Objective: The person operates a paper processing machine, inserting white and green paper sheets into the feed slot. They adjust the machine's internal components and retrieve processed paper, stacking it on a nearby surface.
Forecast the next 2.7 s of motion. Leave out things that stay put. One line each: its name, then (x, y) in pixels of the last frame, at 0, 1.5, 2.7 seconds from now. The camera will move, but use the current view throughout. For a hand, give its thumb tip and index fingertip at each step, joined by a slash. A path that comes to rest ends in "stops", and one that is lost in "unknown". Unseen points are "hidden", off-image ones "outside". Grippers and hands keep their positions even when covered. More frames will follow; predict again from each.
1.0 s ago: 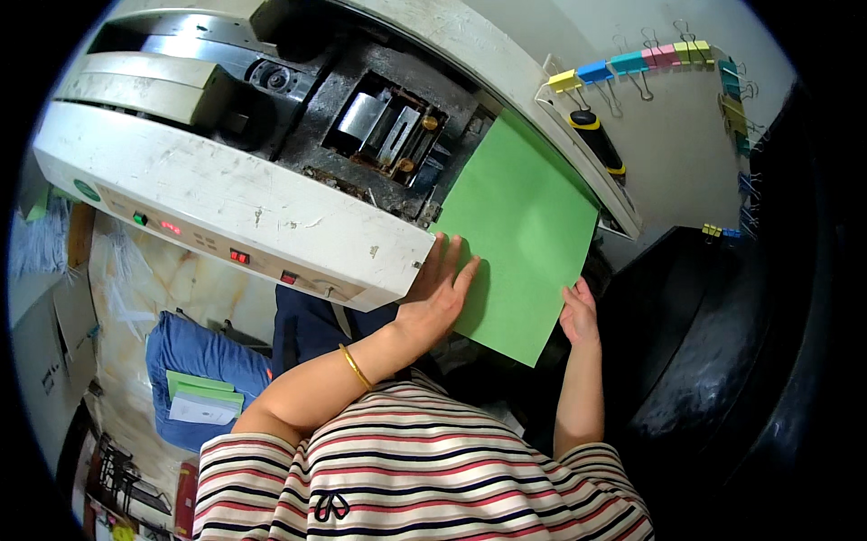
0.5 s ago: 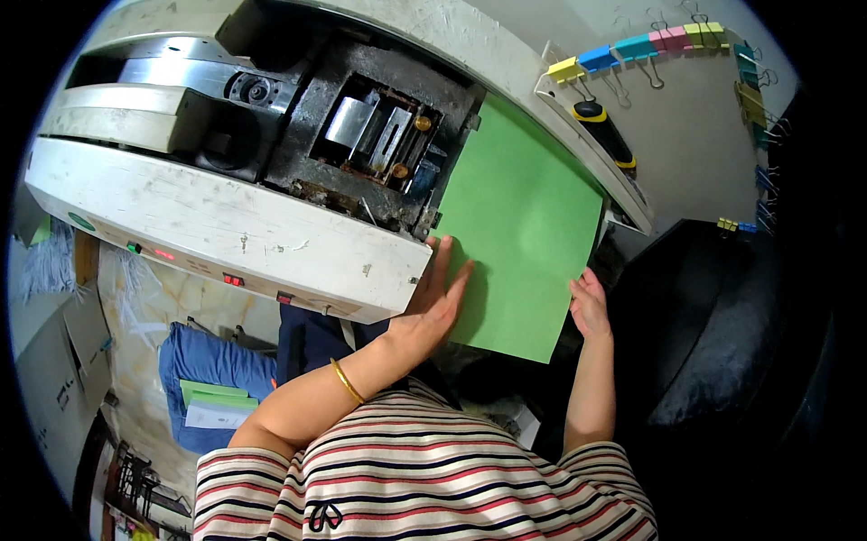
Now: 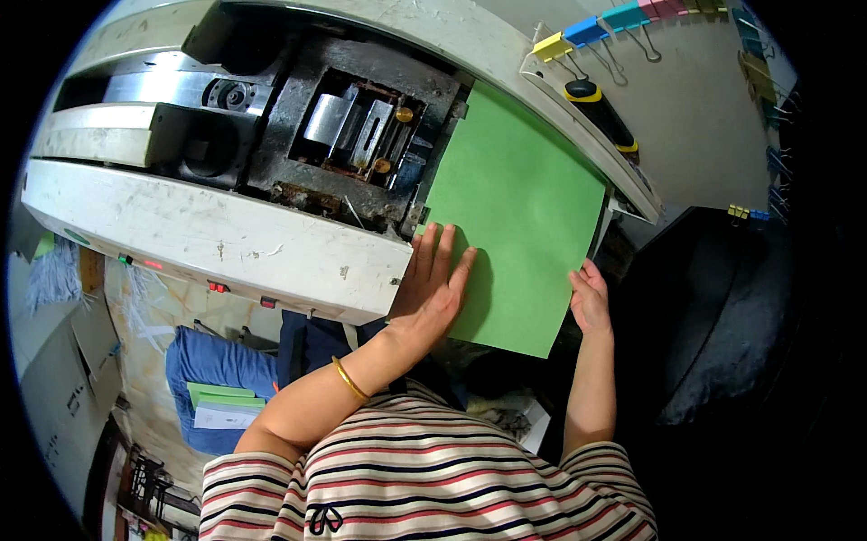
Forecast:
right hand: (572, 272)/(571, 254) (574, 232)/(578, 216) (577, 238)/(577, 227)

